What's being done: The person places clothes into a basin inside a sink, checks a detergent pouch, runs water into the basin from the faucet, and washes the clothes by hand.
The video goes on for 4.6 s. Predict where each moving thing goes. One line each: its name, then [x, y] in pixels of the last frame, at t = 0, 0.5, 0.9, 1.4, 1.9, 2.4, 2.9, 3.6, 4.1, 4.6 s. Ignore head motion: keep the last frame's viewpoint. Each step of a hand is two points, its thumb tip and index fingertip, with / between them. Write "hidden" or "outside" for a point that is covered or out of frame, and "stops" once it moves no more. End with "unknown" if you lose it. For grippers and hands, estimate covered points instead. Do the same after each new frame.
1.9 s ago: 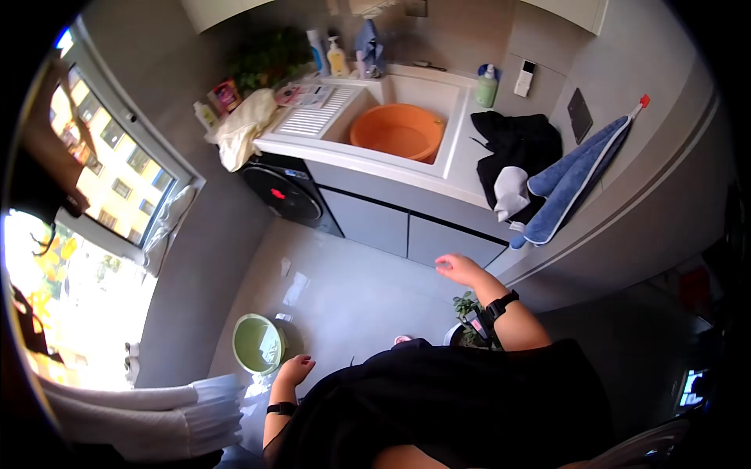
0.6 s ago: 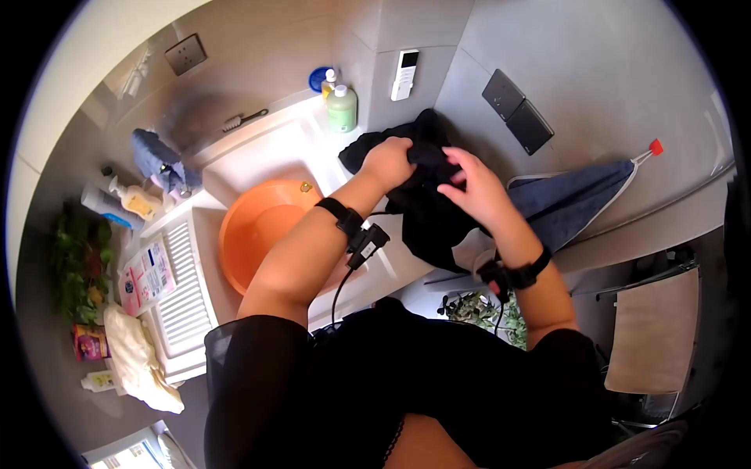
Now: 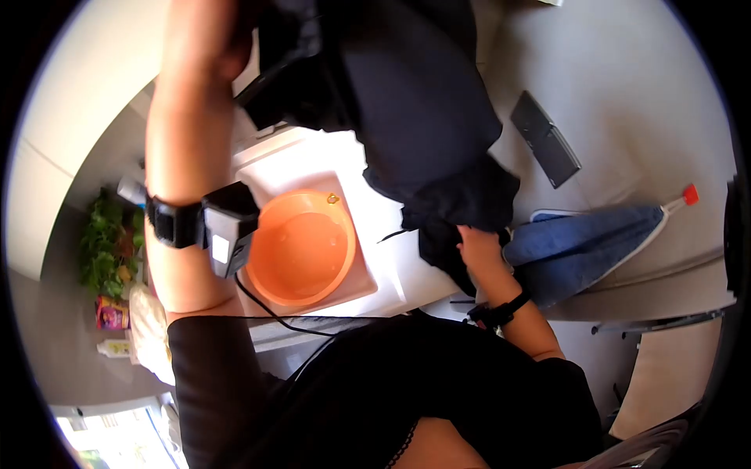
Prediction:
black garment with white label: [393, 88] [204, 211] [250, 257] [278, 237] [262, 267] [280, 254] [279, 257] [244, 248] [233, 228] [223, 233]
left hand: outside [176, 165]/[178, 148] [260, 257]/[253, 226] [260, 277]/[259, 245] [253, 249]/[252, 235] [183, 359]/[180, 356] [201, 320]/[197, 319] [265, 261]/[242, 229] [252, 249]/[247, 234] [203, 247]/[189, 230]
right hand: [460, 243]/[461, 218] [457, 243]/[461, 209] [305, 274]/[308, 215] [298, 210]/[287, 207] [276, 258]/[270, 234] [301, 258]/[303, 248] [300, 259]/[303, 246] [255, 223]/[239, 210] [236, 181]/[231, 161] [310, 166]/[300, 150]

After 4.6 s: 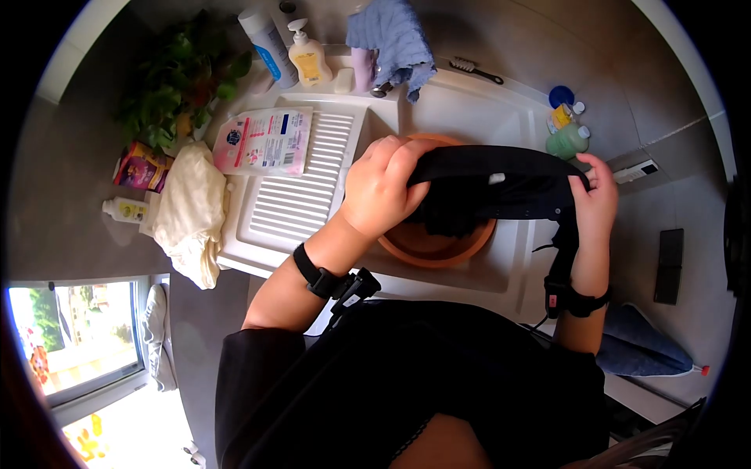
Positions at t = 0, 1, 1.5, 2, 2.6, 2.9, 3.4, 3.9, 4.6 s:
black garment with white label: [487, 188] [466, 119] [449, 192] [427, 211] stops
pink, white and green detergent pouch: [263, 141] [263, 141] [263, 141] [263, 141] [247, 142] [257, 164] [394, 227] [427, 206] [433, 199]
left hand: [421, 173]/[432, 144] [352, 49]/[376, 36] [427, 218]/[443, 189] [256, 167]/[259, 177] [254, 168]/[252, 171] [223, 195]/[222, 193] [378, 202]/[381, 190] [367, 172]/[366, 162] [439, 160]/[426, 154]
right hand: [575, 176]/[581, 157] [628, 150]/[621, 113] [484, 207]/[490, 172] [465, 245]/[463, 231] [471, 253]/[469, 239] [465, 248]/[462, 234] [421, 203]/[417, 180] [483, 183]/[483, 175] [445, 156]/[442, 151]

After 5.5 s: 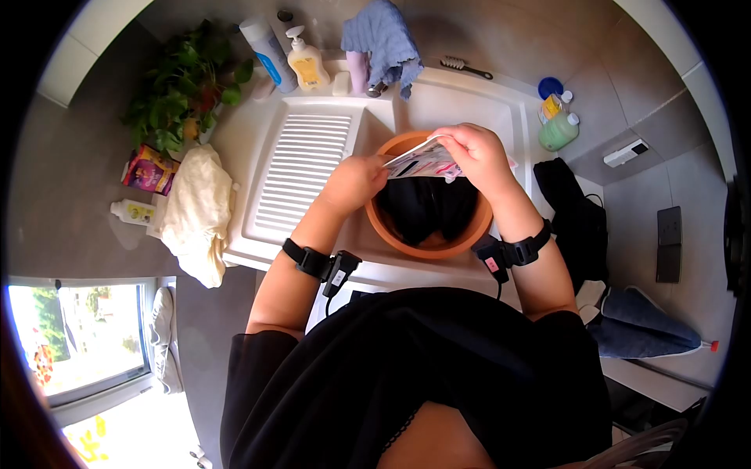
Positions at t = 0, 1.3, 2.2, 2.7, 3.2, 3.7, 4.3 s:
pink, white and green detergent pouch: [422, 162] [438, 145] [419, 154] [433, 175] [427, 157] [434, 157] [435, 157]
left hand: [390, 172]/[387, 165] [388, 178]/[388, 171] [371, 190]/[365, 192] [381, 196]/[393, 173] [395, 175]/[391, 147] [405, 166]/[407, 163] [410, 175]/[407, 163]
right hand: [443, 139]/[439, 132] [529, 224]/[536, 205] [509, 217]/[506, 205] [462, 155]/[453, 122] [477, 146]/[465, 138] [485, 151]/[471, 142] [486, 146]/[477, 137]

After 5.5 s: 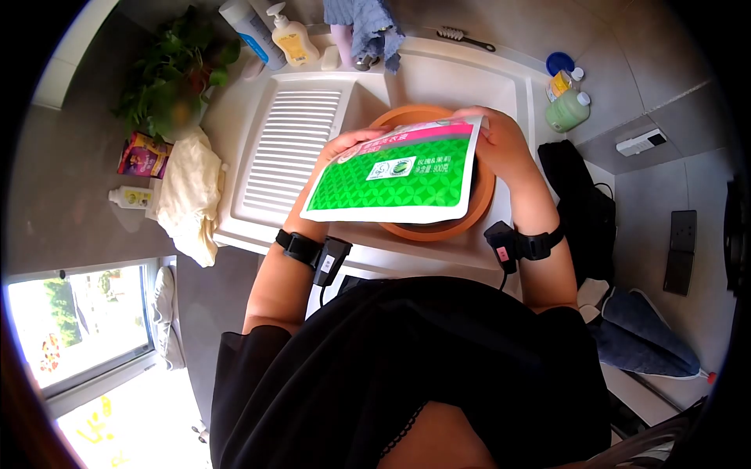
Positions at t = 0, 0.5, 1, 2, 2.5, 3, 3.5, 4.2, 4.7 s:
pink, white and green detergent pouch: [398, 165] [397, 147] [417, 141] [425, 119] [420, 108] [417, 110] [423, 104] [428, 104] [437, 104]
left hand: [373, 151]/[383, 128] [371, 153]/[381, 139] [369, 134]/[386, 126] [380, 129]/[391, 121] [386, 125]/[397, 121] [389, 117]/[400, 112] [381, 120]/[395, 113] [392, 98]/[406, 91] [395, 99]/[411, 92]
right hand: [465, 127]/[459, 118] [445, 123]/[447, 99] [445, 117]/[429, 99] [399, 116]/[397, 92] [404, 107]/[405, 86] [407, 102]/[408, 84] [409, 98]/[410, 82] [417, 98]/[419, 83] [421, 90]/[422, 78]

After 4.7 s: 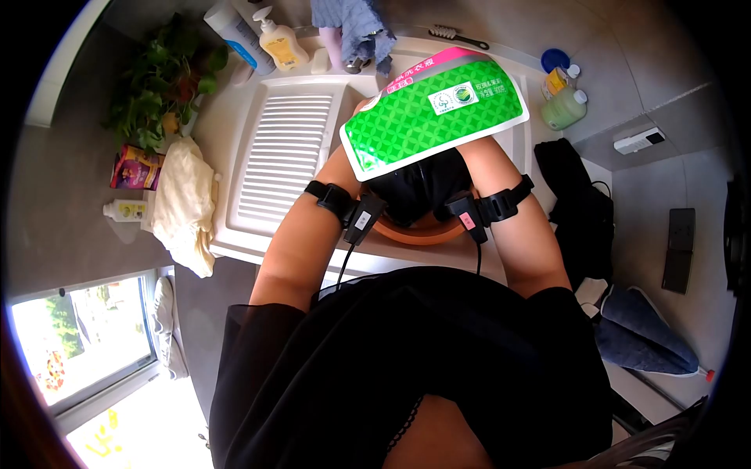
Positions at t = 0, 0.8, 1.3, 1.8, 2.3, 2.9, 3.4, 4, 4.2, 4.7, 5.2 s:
pink, white and green detergent pouch: [433, 110] [427, 133] [423, 152] [461, 139] [433, 136] [408, 129] [391, 147] [383, 142] [383, 149] [374, 147] [389, 141]
left hand: [390, 107]/[406, 98] [387, 126]/[402, 114] [382, 152]/[399, 136] [408, 155]/[412, 126] [346, 166]/[350, 138] [334, 157]/[341, 138] [340, 167]/[351, 158] [351, 177]/[356, 165] [356, 187]/[352, 163] [361, 161]/[352, 159] [347, 164]/[344, 159]
right hand: [417, 96]/[417, 82] [416, 133]/[417, 120] [417, 137]/[419, 124] [459, 133]/[458, 125] [440, 146]/[445, 124] [443, 153]/[448, 120] [414, 135]/[394, 103] [403, 118]/[396, 110] [406, 117]/[401, 108] [400, 135]/[392, 125] [431, 114]/[425, 107]

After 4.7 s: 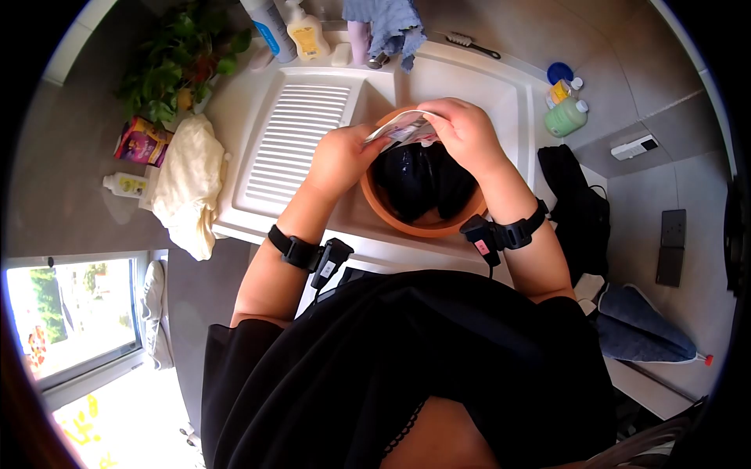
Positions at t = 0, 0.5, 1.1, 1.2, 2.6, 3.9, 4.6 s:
pink, white and green detergent pouch: [404, 128] [417, 123] [434, 122] [439, 122] [383, 163] [381, 166] [383, 174]
left hand: [388, 140]/[378, 140] [373, 144]/[369, 140] [404, 140]/[410, 125] [409, 143]/[410, 130] [365, 181]/[365, 179] [333, 183]/[333, 171] [332, 188]/[333, 178]
right hand: [431, 117]/[424, 108] [461, 100]/[455, 94] [486, 106]/[480, 99] [488, 107]/[481, 99] [408, 160]/[398, 124] [447, 122]/[437, 110] [492, 150]/[449, 153]

